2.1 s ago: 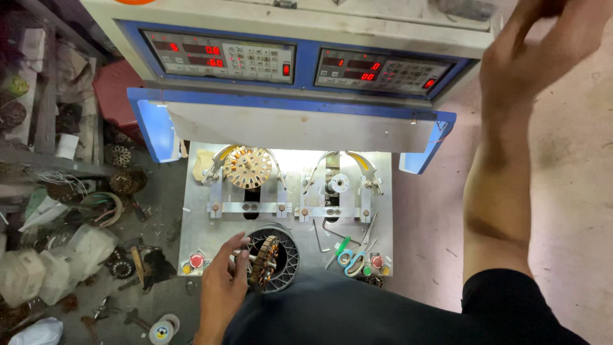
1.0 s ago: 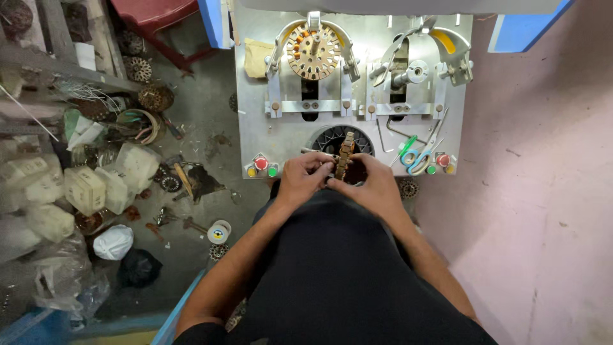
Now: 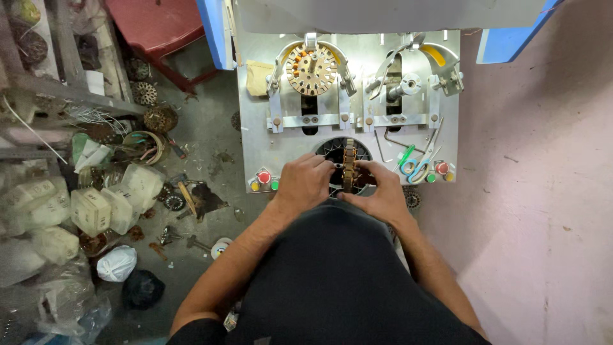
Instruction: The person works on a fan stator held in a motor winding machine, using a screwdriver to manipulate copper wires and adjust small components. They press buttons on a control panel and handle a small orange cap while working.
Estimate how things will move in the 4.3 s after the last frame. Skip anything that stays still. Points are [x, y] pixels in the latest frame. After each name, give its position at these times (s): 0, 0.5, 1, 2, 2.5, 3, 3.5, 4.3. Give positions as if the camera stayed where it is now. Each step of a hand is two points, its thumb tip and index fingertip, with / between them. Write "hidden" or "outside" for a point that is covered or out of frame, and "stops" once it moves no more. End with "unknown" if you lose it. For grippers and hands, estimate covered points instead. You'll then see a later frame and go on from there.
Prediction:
copper-wound fan stator with shaft: [349, 166] [360, 166] [366, 166] [352, 174] [340, 169] [334, 166] [332, 158] [335, 159]
green-handled screwdriver: [405, 157] [405, 157] [405, 157] [408, 160] [418, 166] [370, 194] [365, 189] [361, 169]
left hand: [331, 172]/[329, 170] [334, 172]/[335, 170] [337, 170]/[313, 150] [337, 183]/[355, 152] [335, 176]/[349, 155] [331, 174]/[344, 156] stops
right hand: [340, 197]/[356, 161] [357, 195]/[362, 165] [358, 195]/[362, 167] [409, 153]/[425, 143] [414, 167]/[437, 157] [356, 185]/[386, 193] [351, 185]/[376, 193] [351, 170]/[371, 161]

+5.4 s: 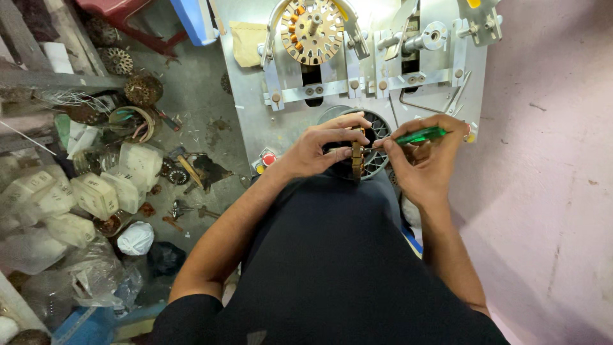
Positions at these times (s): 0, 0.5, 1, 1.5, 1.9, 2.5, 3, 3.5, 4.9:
green-handled screwdriver: [414, 137] [395, 157] [461, 158] [468, 162] [359, 196] [331, 223] [326, 224] [343, 203] [383, 184]
orange cap holding white pieces: hidden hidden hidden outside [259, 151] [269, 131] [260, 130] stops
small white insulation piece: hidden hidden hidden hidden hidden hidden hidden [278, 136] [355, 168]
right hand: [388, 139]/[425, 121] [378, 159]/[407, 146] [437, 154]/[487, 143] [441, 152]/[489, 133] [339, 196]/[336, 165] [315, 219]/[306, 194] [313, 222]/[300, 198] [322, 196]/[313, 186] [363, 172]/[367, 166]

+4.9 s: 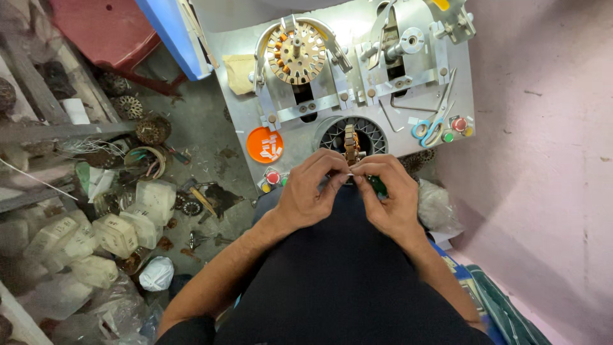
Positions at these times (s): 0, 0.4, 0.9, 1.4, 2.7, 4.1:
copper-wound fan stator with shaft: [351, 146] [351, 146] [346, 165] [345, 166] [343, 172] [348, 169]
green-handled screwdriver: [377, 185] [379, 181] [380, 187] [371, 184] [386, 156] [376, 199]
left hand: [344, 177]/[343, 170] [344, 173]/[345, 161] [341, 172]/[351, 149] [341, 171]/[352, 152] [341, 177]/[353, 153] [345, 172]/[357, 152]
right hand: [358, 176]/[360, 170] [363, 170]/[369, 164] [360, 172]/[364, 165] [356, 173]/[358, 167] [367, 169]/[371, 159] [366, 191]/[394, 212]

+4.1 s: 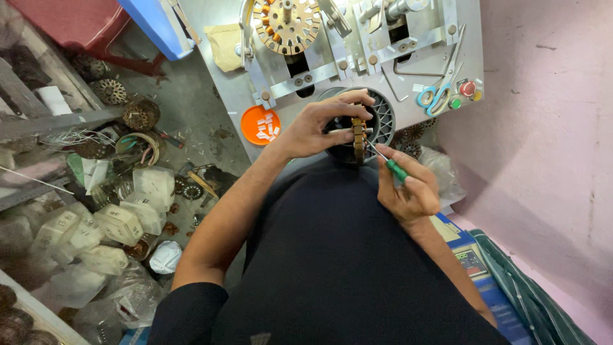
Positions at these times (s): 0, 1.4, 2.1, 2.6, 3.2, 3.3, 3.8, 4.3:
copper-wound fan stator with shaft: [359, 135] [364, 135] [361, 122] stops
green-handled screwdriver: [391, 166] [421, 114] [454, 192] [364, 293] hidden hidden hidden [390, 150]
small white insulation piece: hidden hidden hidden hidden hidden [278, 117] [343, 144] [364, 144]
left hand: [355, 139]/[368, 116] [354, 133]/[368, 118] [280, 124]/[276, 121] [267, 125]/[262, 124] [269, 116]/[265, 112] [277, 118]/[274, 115] [336, 148]/[340, 136] [355, 143]/[361, 135]
right hand: [379, 158]/[411, 179] [395, 116]/[435, 98] [455, 200]/[480, 174] [378, 329]/[344, 309] [355, 200]/[336, 180] [355, 178]/[336, 165] [350, 145]/[351, 136] [369, 144]/[372, 138]

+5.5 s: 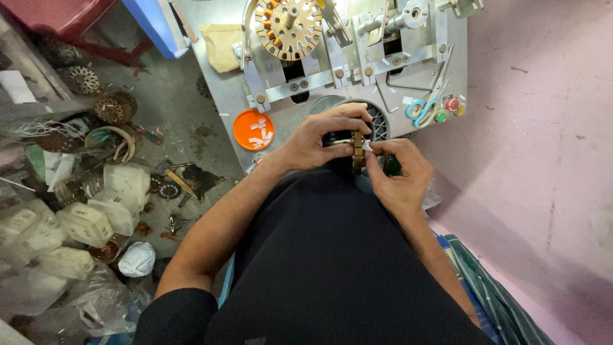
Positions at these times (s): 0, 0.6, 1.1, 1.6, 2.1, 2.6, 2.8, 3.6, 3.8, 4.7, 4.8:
green-handled screwdriver: [391, 165] [383, 154] [396, 133] [389, 135] [424, 130] [421, 161] [420, 164] [388, 184] [395, 156] [411, 125] [410, 131]
left hand: [354, 154]/[366, 131] [351, 144]/[365, 129] [352, 149]/[366, 125] [356, 147]/[363, 124] [366, 180]/[379, 111] [366, 168]/[370, 106] [354, 140]/[365, 98] [353, 153]/[370, 127] [351, 154]/[368, 129] [354, 144]/[368, 125] [355, 143]/[369, 124]
right hand: [370, 150]/[375, 143] [368, 151]/[371, 140] [369, 146]/[370, 137] [370, 148]/[377, 140] [427, 126]/[445, 112] [397, 155]/[446, 154] [394, 158]/[444, 158] [374, 169]/[401, 196] [378, 154]/[408, 166] [389, 134]/[424, 115] [389, 136]/[422, 121]

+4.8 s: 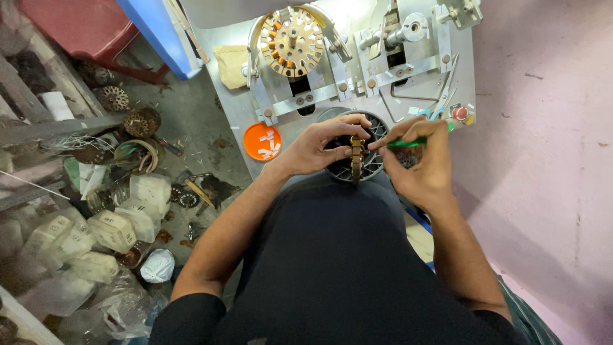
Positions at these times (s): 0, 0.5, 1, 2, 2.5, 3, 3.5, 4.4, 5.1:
copper-wound fan stator with shaft: [356, 156] [356, 158] [361, 132] [361, 132] [361, 132] [361, 132] [354, 155] stops
green-handled screwdriver: [404, 143] [401, 141] [455, 127] [403, 139] [394, 151] [385, 170] [387, 176] [376, 174] [388, 161]
small white insulation piece: hidden hidden hidden [316, 124] [357, 138] [358, 158] [362, 154] hidden hidden
left hand: [352, 154]/[365, 136] [353, 155]/[364, 137] [269, 128]/[264, 126] [314, 129]/[313, 121] [353, 144]/[351, 133] [351, 160]/[350, 150] [348, 158]/[362, 135] [345, 151]/[360, 137] [346, 151]/[357, 137]
right hand: [385, 147]/[415, 133] [383, 145]/[410, 129] [424, 126]/[470, 119] [380, 134]/[374, 122] [364, 144]/[367, 132] [364, 157]/[369, 152] [367, 158]/[371, 153] [360, 158]/[362, 152] [364, 156]/[366, 147]

